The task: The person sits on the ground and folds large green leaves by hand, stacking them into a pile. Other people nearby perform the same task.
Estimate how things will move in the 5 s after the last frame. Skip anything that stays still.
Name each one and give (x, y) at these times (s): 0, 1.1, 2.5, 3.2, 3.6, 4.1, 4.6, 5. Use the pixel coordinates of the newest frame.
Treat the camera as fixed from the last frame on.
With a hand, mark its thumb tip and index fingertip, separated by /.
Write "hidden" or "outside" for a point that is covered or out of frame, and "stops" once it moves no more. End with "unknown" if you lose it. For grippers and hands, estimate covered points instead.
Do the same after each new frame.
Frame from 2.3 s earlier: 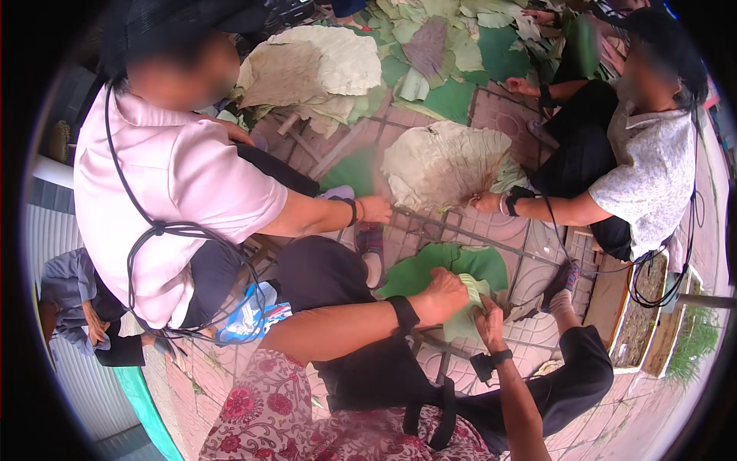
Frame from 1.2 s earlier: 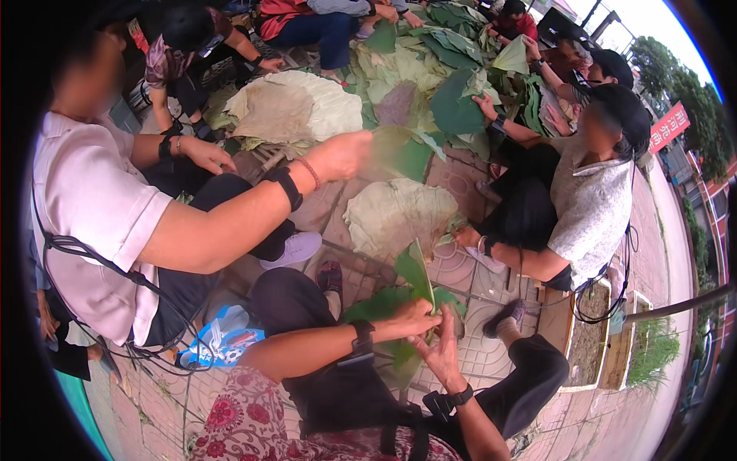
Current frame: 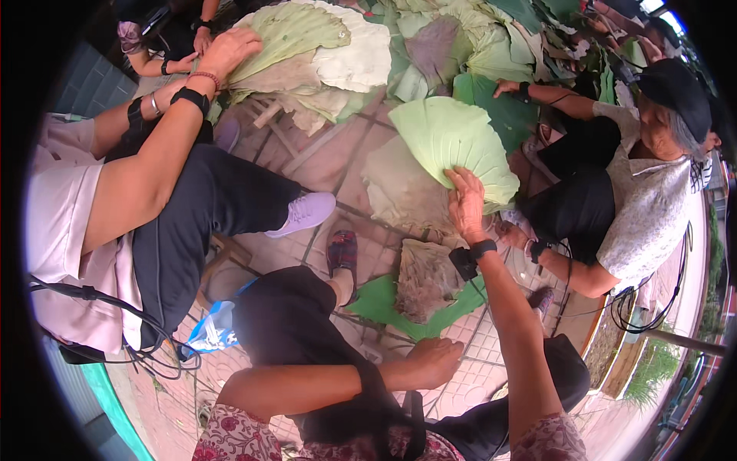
green lotus leaf with pale underside: (456, 143) (439, 184) (439, 184) hidden hidden hidden hidden hidden
torn dark green lotus leaf with yellowish underside: hidden (403, 278) (397, 272) (404, 277) (425, 285) (420, 294) (434, 302) (427, 292)
left hand: (455, 362)/(448, 357) (445, 368)/(448, 360) (422, 373)/(422, 358) (409, 384)/(419, 380) (426, 357)/(437, 339) (463, 338)/(460, 336) (476, 379)/(473, 371) (464, 386)/(465, 383)
right hand: (455, 191)/(448, 172) (460, 298)/(458, 294) (455, 358)/(441, 354) (420, 319)/(428, 317) (465, 310)/(460, 312) (446, 347)/(460, 317) (475, 320)/(475, 312) (476, 310)/(472, 299)

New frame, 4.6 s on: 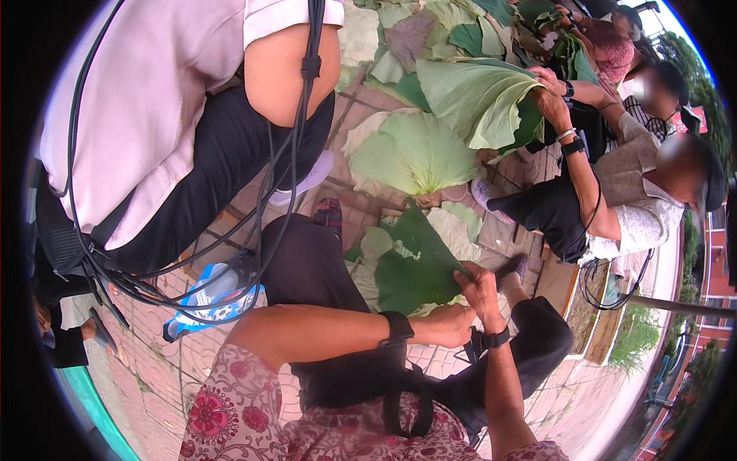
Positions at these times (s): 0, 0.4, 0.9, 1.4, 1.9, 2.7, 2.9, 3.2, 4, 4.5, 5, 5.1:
torn dark green lotus leaf with yellowish underside: (417, 263) (411, 248) (401, 219) (430, 99) (383, 147) (478, 52) (446, 127) (438, 139) (459, 160) stops
pale lotus leaf with brown center: hidden (436, 251) (436, 251) (436, 251) (436, 251) (436, 251) (436, 251) (436, 251) (436, 247) (447, 254) (453, 247) (461, 243)
left hand: (466, 330)/(461, 323) (454, 338)/(455, 336) (433, 329)/(437, 313) (439, 330)/(440, 315) (443, 335)/(448, 321) (444, 337)/(442, 320) (439, 342)/(437, 327) (436, 341)/(436, 323) (413, 308)/(415, 303) (426, 312)/(416, 315) (455, 297)/(450, 294) (454, 294)/(447, 293)
right hand: (458, 274)/(457, 268) (459, 261)/(454, 252) (451, 244)/(444, 230) (483, 146)/(482, 130) (446, 197)/(445, 179) (487, 124)/(492, 96) (434, 168)/(433, 151) (422, 186)/(422, 174) (420, 283)/(428, 283) (426, 271)/(439, 270) (436, 267)/(434, 270) (445, 265)/(443, 266)

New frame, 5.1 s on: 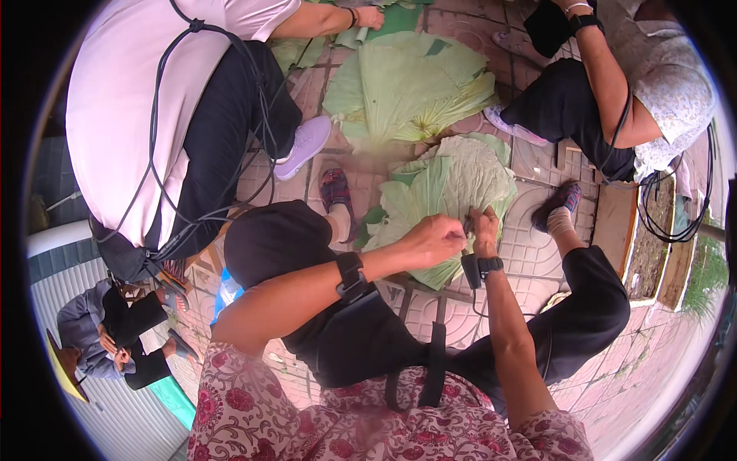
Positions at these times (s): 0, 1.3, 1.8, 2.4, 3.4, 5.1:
pale lotus leaf with brown center: (474, 179) (429, 67) (425, 90) hidden hidden hidden
light green lotus leaf with folded dark edge: (430, 190) (430, 190) (435, 177) (437, 173) (402, 53) (412, 82)
yellow-green spotted lotus leaf: hidden (413, 221) (413, 221) (413, 221) (413, 221) (440, 206)
left hand: (462, 241)/(459, 242) (460, 294)/(460, 287) (450, 282)/(451, 270) (455, 243)/(457, 233) (450, 269)/(448, 258) (438, 297)/(444, 284)
right hand: (473, 209)/(472, 210) (461, 82)/(461, 87) (450, 213)/(462, 208) (472, 190)/(474, 191) (426, 77)/(423, 85) (455, 233)/(453, 235)

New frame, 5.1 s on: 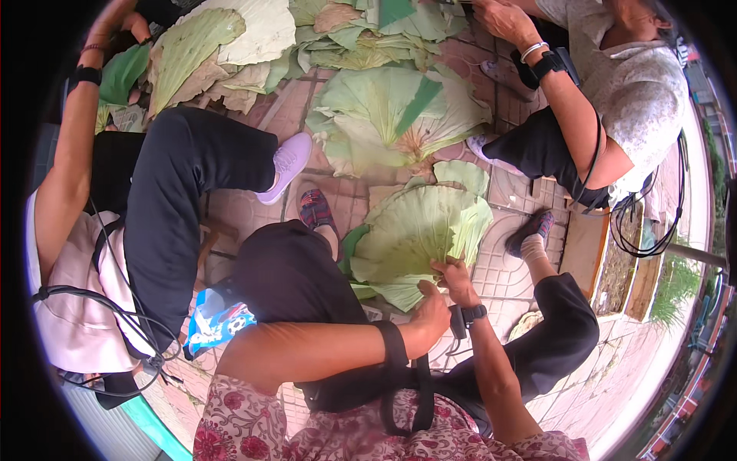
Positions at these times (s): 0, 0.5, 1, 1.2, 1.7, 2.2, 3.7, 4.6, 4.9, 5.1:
yellow-green spotted lotus leaf: (426, 236) (398, 76) (406, 112) (427, 161) (379, 242) (367, 287) (383, 273) (409, 226) (399, 252) (366, 253)
large pale green lotus leaf: hidden hidden (351, 89) (351, 89) (351, 89) (362, 99) (372, 152) (257, 248) stops
left hand: (422, 324)/(426, 311) (417, 328)/(429, 305) (462, 284)/(463, 273) (476, 303)/(481, 292) (445, 265)/(450, 238) (460, 298)/(453, 290) (441, 304)/(440, 295) (421, 228)/(421, 214) (415, 207)/(412, 199) (418, 235)/(423, 223)
right hand: (435, 261)/(433, 262) (471, 97)/(464, 88) (444, 128)/(441, 127) (481, 150)/(475, 149) (455, 159)/(455, 175) (379, 119)/(406, 106) (393, 171)/(397, 162) (478, 212)/(452, 228) (463, 228)/(474, 204) (445, 232)/(438, 203)

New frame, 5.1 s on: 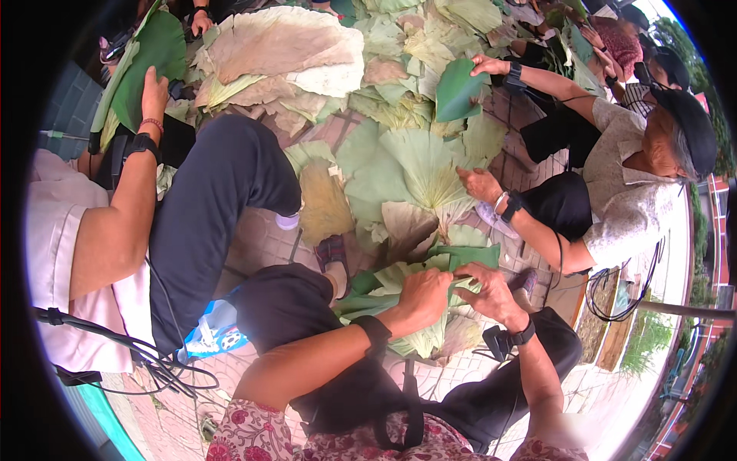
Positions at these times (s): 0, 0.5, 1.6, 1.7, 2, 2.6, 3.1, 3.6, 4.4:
yellow-green spotted lotus leaf: (397, 302) (449, 122) (403, 161) (403, 161) (403, 161) (403, 161) (403, 161) (403, 161) hidden
large pale green lotus leaf: (420, 328) (420, 328) (420, 328) (420, 328) (476, 338) (466, 413) (470, 401) (448, 345) (475, 306)
left hand: (437, 290)/(441, 279) (444, 295)/(452, 278) (412, 286)/(420, 274) (411, 284)/(420, 271) (410, 290)/(411, 279) (434, 308)/(427, 295) (453, 282)/(439, 277) (446, 294)/(433, 295) (449, 280)/(445, 286)
right hand: (460, 289)/(459, 265) (493, 169)/(492, 148) (445, 276)/(450, 275) (443, 288)/(450, 287) (435, 315)/(440, 318) (455, 333)/(467, 303) (462, 299)/(449, 294) (456, 306)/(443, 310) (482, 301)/(465, 293)

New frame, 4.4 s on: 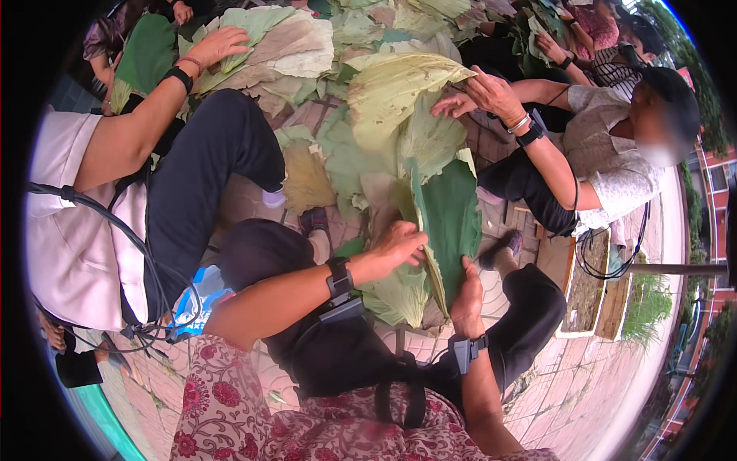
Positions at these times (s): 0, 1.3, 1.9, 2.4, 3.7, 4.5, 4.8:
large pale green lotus leaf: (441, 230) (430, 46) (380, 131) (380, 131) (380, 131) (380, 131) hidden
dried brown lotus leaf: (382, 202) (382, 202) (387, 203) (372, 203) (356, 133) stops
small light green lotus leaf: hidden (376, 270) (376, 270) (376, 270) (396, 231) (410, 234) (363, 233)
left hand: (427, 235)/(424, 243) (433, 292)/(428, 297) (426, 297)/(418, 303) (422, 313)/(421, 314) (407, 326)/(412, 322) stops
right hand: (464, 259)/(447, 254) (432, 114)/(427, 84) (379, 230)/(387, 234) (388, 230)/(386, 225) (366, 254)/(376, 232) (409, 238)/(413, 236) (390, 234)/(388, 226)

